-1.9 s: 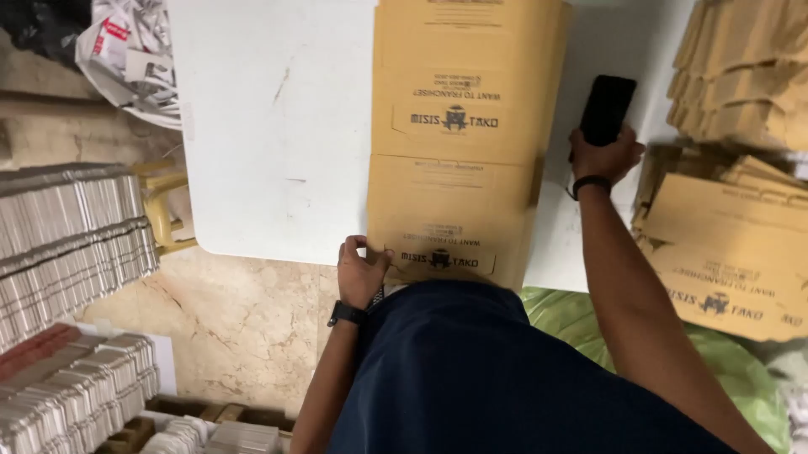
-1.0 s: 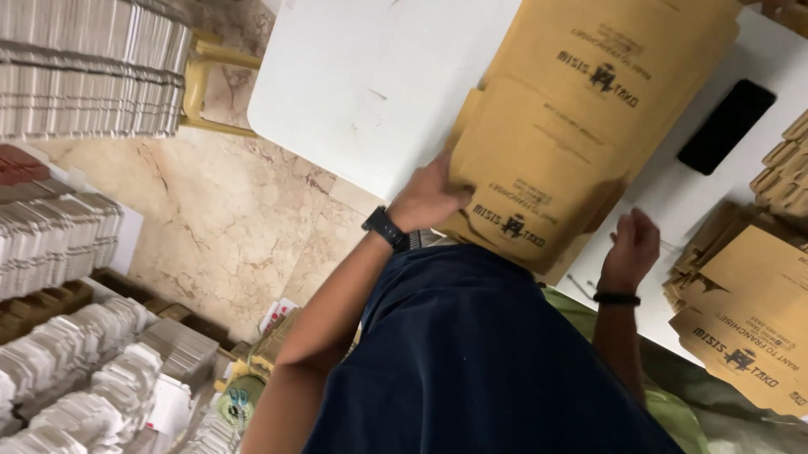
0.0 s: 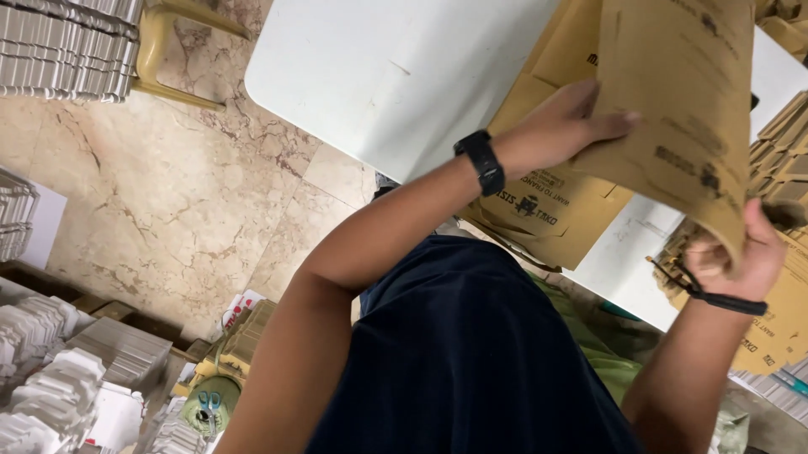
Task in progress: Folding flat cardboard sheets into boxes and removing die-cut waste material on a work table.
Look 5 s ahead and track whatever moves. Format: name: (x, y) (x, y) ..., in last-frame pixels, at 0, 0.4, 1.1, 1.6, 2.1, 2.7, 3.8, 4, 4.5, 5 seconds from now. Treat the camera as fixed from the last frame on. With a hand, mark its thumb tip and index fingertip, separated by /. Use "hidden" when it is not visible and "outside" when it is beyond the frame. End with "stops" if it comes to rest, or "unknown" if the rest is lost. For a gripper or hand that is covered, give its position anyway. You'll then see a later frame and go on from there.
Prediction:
thin batch of die-cut cardboard sheets: (675, 101) (697, 89) (666, 96) (601, 132) (587, 137) (589, 130) (598, 120) (607, 118) (601, 116) (592, 111)
left hand: (641, 117)/(642, 122) (538, 109)/(502, 80) (519, 72)/(531, 84) (516, 182)/(498, 160) (502, 182)/(482, 158) (511, 175)/(490, 178) (515, 144)/(489, 153) (520, 141)/(495, 150) (515, 137)/(495, 153) (509, 144)/(488, 154)
right hand: (748, 201)/(723, 186) outside (730, 196)/(720, 173) (559, 202)/(568, 201) (512, 194)/(520, 205) (517, 180)/(526, 198) (523, 123)/(524, 159) (533, 119)/(531, 156) (519, 163)/(520, 180) (514, 160)/(511, 173)

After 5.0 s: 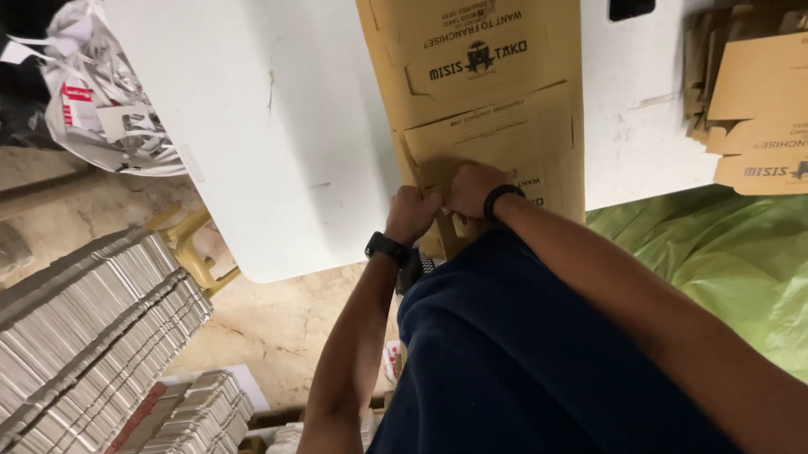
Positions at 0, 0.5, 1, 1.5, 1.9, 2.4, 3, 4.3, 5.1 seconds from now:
thin batch of die-cut cardboard sheets: (482, 111) (481, 104) (493, 84) (482, 109) (487, 102) (471, 78) (475, 84) (479, 94) (487, 97)
left hand: (437, 197)/(430, 214) (432, 183)/(413, 198) (492, 178)/(477, 183) (449, 189)/(455, 184) (420, 193)/(385, 181) (556, 129)/(513, 81) (563, 185)/(545, 112) (564, 157)/(523, 100) (560, 165)/(530, 98)
right hand: (450, 209)/(457, 218) (434, 205)/(457, 216) (445, 204)/(453, 212) (575, 171)/(599, 170) (581, 179)/(571, 172) (551, 189)/(565, 188) (575, 183)/(567, 184) (560, 155)/(575, 176) (578, 134)/(568, 165)

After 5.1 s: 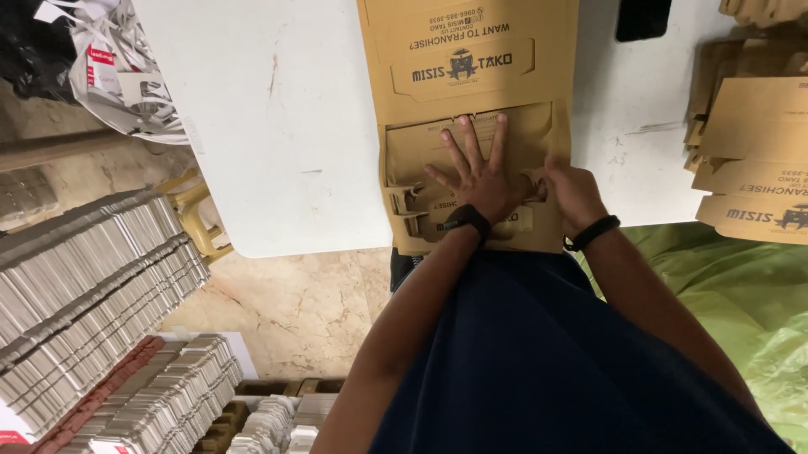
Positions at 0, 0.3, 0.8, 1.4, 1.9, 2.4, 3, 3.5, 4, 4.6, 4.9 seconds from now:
thin batch of die-cut cardboard sheets: (470, 107) (474, 106) (471, 107) (464, 24) (472, 25) (480, 121) (492, 103) (492, 103) (492, 103) (459, 118) (431, 123)
thick stack of printed cardboard sheets: hidden hidden hidden hidden hidden (487, 121) (487, 121) (487, 121) (487, 121) (459, 130) (428, 134)
bunch of cut-out brown box blanks: hidden hidden hidden (516, 201) (506, 189) outside outside outside outside hidden hidden
left hand: (529, 184)/(502, 114) (529, 191)/(501, 119) (514, 272)/(501, 238) (526, 204)/(516, 207) (529, 208)/(508, 195) (521, 249)/(508, 247) (774, 137)/(705, 110) (761, 140)/(787, 118) (398, 149)/(363, 139) (402, 183)/(381, 152) (357, 178)/(347, 157)
right hand: (550, 156)/(539, 185) (550, 163)/(573, 183) (547, 172)/(549, 174) (472, 144)/(482, 138) (482, 195)/(502, 189) outside outside outside (645, 144)/(660, 121) (526, 124)/(534, 110) (500, 147)/(501, 139)

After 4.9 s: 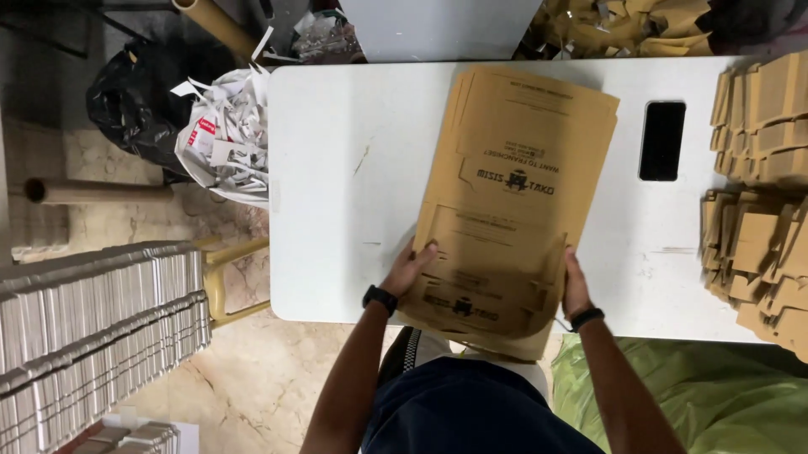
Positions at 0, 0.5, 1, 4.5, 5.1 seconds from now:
thin batch of die-cut cardboard sheets: (508, 212) (485, 218) (478, 222) (483, 234) (483, 237)
thick stack of printed cardboard sheets: (502, 221) (488, 232) (405, 220) stops
left hand: (452, 242)/(428, 229) (443, 256)/(415, 253) (392, 288)/(390, 274) (429, 313)/(429, 303) (432, 321)/(416, 303)
right hand: (565, 239)/(556, 236) (543, 227)/(542, 228) (531, 299)/(541, 280) (535, 153)/(536, 175) (542, 337)/(558, 323)

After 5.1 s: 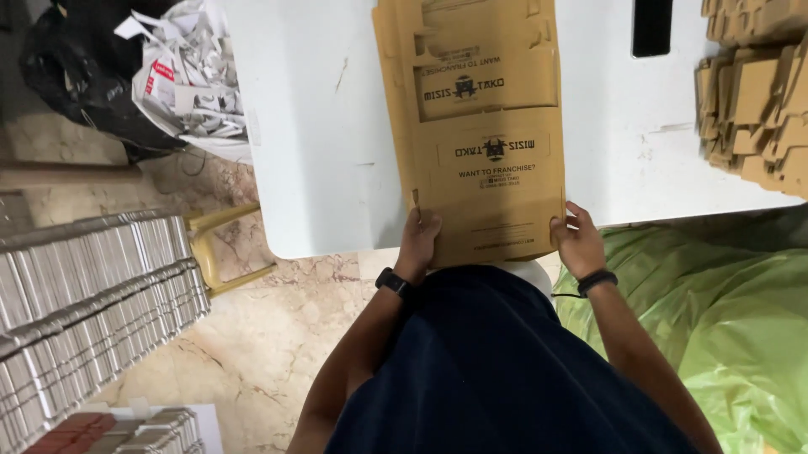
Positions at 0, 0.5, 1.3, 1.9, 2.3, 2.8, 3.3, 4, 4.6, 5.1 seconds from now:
thin batch of die-cut cardboard sheets: (482, 132) (490, 134) (486, 137) (489, 139) (487, 156) (493, 155) (479, 153) (485, 128) (487, 126) (485, 120)
left hand: (445, 205)/(423, 200) (435, 221)/(427, 224) (454, 230)/(438, 232) (433, 247)/(443, 236) (448, 254)/(470, 259) (442, 246)/(466, 242) (447, 236)/(412, 231) (536, 185)/(532, 156) (428, 140)/(409, 146) (434, 147)/(426, 154)
right hand: (555, 218)/(568, 205) (457, 228)/(472, 243) (454, 230)/(465, 236) (474, 226)/(490, 236) (485, 237)/(505, 239) (540, 189)/(555, 202) (569, 222)/(569, 219) (584, 213)/(581, 210) (580, 217)/(576, 215) (458, 158)/(470, 182)

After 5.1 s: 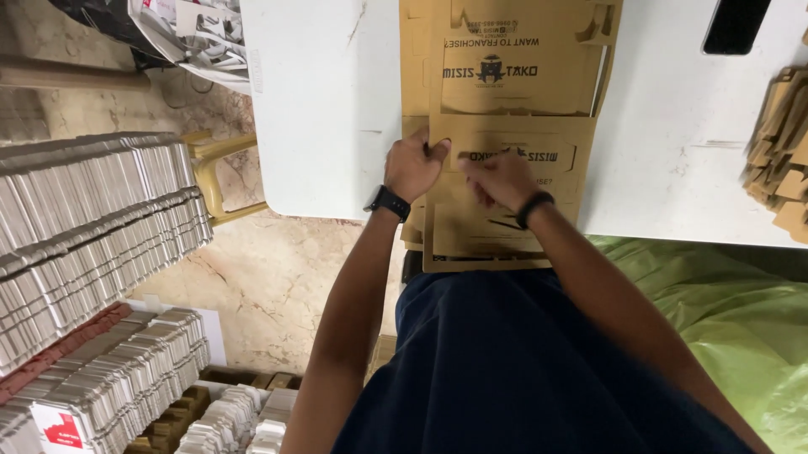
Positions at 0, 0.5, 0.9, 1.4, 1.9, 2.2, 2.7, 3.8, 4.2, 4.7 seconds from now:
thin batch of die-cut cardboard sheets: (508, 126) (506, 123) (518, 130) (511, 129) (514, 134) (508, 133) (509, 136) (529, 151) (521, 138) (526, 138)
left hand: (446, 145)/(438, 147) (456, 134)/(438, 157) (462, 182)/(458, 178) (437, 178)/(427, 166) (441, 192)/(433, 176) (439, 194)/(421, 179) (446, 191)/(421, 165) (487, 176)/(480, 153) (470, 181)/(440, 149) (457, 183)/(421, 136)
right hand: (469, 167)/(477, 195) (459, 157)/(468, 181) (473, 173)/(482, 186) (456, 191)/(464, 208) (441, 180)/(460, 201) (438, 185)/(462, 204) (457, 197)/(472, 213) (472, 174)/(477, 173) (590, 151)/(599, 156) (596, 156)/(595, 160)

